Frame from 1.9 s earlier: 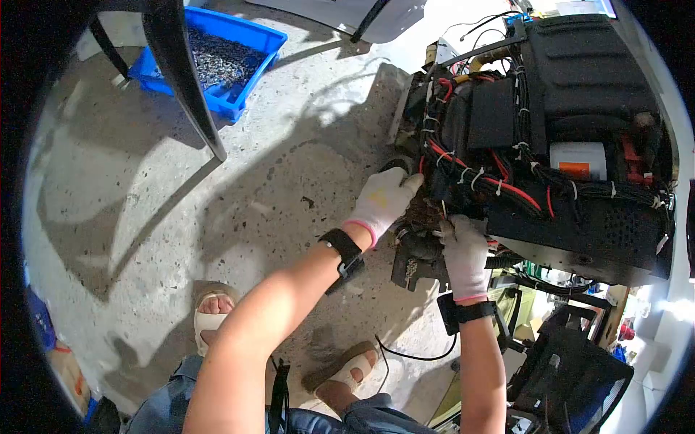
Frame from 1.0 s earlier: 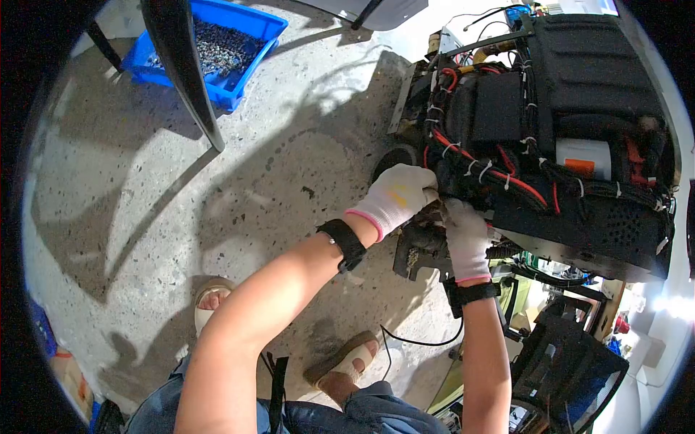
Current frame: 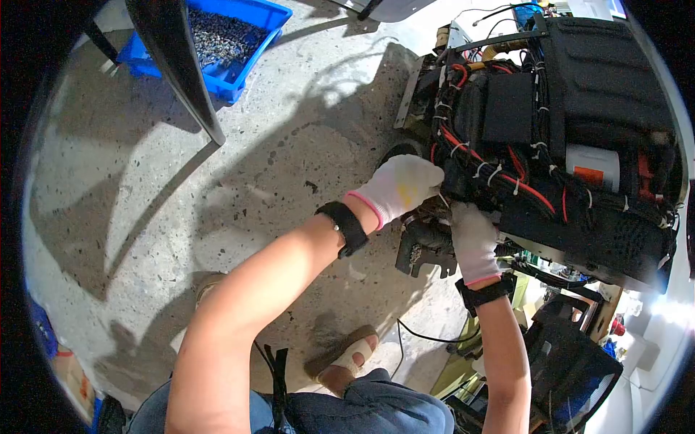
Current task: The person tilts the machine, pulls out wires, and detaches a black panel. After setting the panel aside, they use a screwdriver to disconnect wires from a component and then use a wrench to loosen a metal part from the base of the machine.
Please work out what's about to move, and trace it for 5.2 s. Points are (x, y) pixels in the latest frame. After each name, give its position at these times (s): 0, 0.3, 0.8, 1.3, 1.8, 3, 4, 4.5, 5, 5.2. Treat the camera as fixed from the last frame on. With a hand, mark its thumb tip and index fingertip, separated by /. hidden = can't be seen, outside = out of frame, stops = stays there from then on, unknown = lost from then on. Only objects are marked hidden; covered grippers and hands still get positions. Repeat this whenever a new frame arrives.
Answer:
L-shaped metal hex key: (444, 201) (446, 196) (442, 206) (439, 214) (439, 218) (447, 227) (463, 228) hidden hidden hidden
left hand: (437, 191)/(431, 183) (440, 187)/(435, 180) (431, 204)/(425, 201) (427, 222)/(419, 218) (427, 229)/(417, 224) (435, 264)/(430, 258) (465, 222)/(459, 213) (493, 235)/(477, 231) (474, 207)/(470, 199) (474, 222)/(475, 215)
right hand: (456, 216)/(456, 215) (456, 211)/(455, 211) (456, 215)/(456, 214) (457, 217)/(458, 214) (452, 222)/(453, 220) (440, 239)/(441, 239) (458, 243)/(458, 240) (470, 227)/(470, 220) (460, 214)/(459, 207) (456, 212)/(456, 205)

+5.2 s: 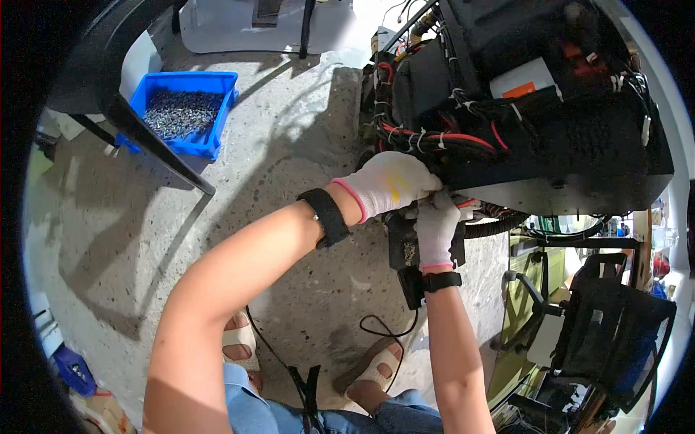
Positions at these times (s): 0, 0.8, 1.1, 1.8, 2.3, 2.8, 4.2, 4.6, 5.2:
left hand: (427, 194)/(430, 188) (425, 205)/(428, 193) (438, 196)/(432, 180) (403, 187)/(401, 166) (432, 196)/(416, 205) (437, 206)/(424, 189) (429, 194)/(437, 178) (438, 196)/(420, 203) (414, 175)/(415, 160)
right hand: (421, 193)/(420, 187) (412, 258)/(414, 242) (413, 249)/(412, 235) (418, 201)/(414, 191) (410, 227)/(401, 220) (410, 233)/(404, 222) (406, 226)/(403, 220) (403, 215)/(396, 211) (410, 221)/(400, 219)

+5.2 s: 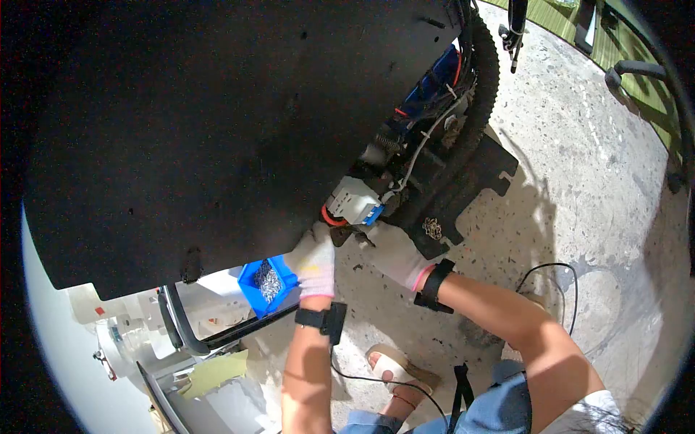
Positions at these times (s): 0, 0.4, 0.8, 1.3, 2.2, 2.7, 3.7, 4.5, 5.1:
left hand: (317, 220)/(304, 213) (309, 235)/(301, 231) (319, 227)/(311, 225) (332, 240)/(322, 223) (312, 227)/(314, 222) (318, 231)/(335, 245) (321, 221)/(311, 216) (314, 226)/(323, 231) (326, 223)/(313, 213)

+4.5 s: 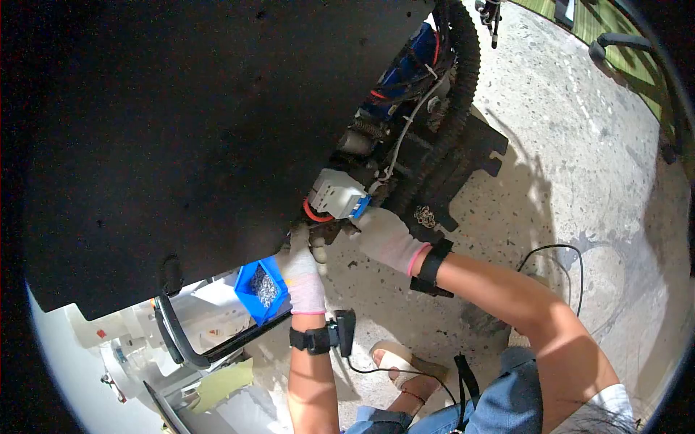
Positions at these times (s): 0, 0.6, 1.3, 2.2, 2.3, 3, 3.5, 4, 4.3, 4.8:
L-shaped metal hex key: hidden hidden (314, 250) (368, 286) (364, 274) (389, 278) (402, 283) (511, 158) (512, 143) (519, 123)
left hand: (300, 225)/(311, 230) (312, 220)/(298, 212) (297, 256)/(301, 249) (352, 281)/(346, 272) (350, 279)/(352, 272) (266, 294)/(273, 284) (322, 260)/(329, 253) (302, 239)/(308, 222) stops
right hand: (351, 229)/(359, 227) (355, 231)/(356, 230) (353, 229)/(355, 230) (363, 279)/(369, 271) (371, 280)/(372, 266) (389, 283)/(382, 272) (411, 286)/(400, 277) (512, 171)/(515, 152) (506, 145)/(506, 145) (531, 124)/(518, 119)

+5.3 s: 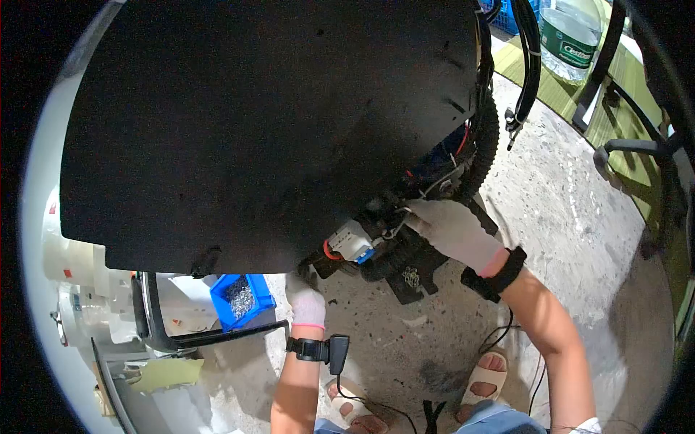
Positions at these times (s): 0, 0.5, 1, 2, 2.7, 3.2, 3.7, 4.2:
L-shaped metal hex key: (401, 210) hidden hidden (391, 220) (387, 213) (387, 202) (389, 225) (393, 238)
left hand: (290, 265)/(294, 252) (287, 254)/(289, 240) (286, 253)/(287, 237) (285, 255)/(286, 239) (292, 263)/(293, 251) (293, 262)/(294, 249) (301, 268)/(296, 254) (359, 275)/(364, 270)
right hand: (410, 220)/(409, 211) (388, 227)/(390, 224) (392, 224)/(391, 222) (415, 218)/(419, 191) (407, 208)/(406, 197) (409, 197)/(413, 202) (399, 235)/(404, 231) (397, 247)/(400, 242)

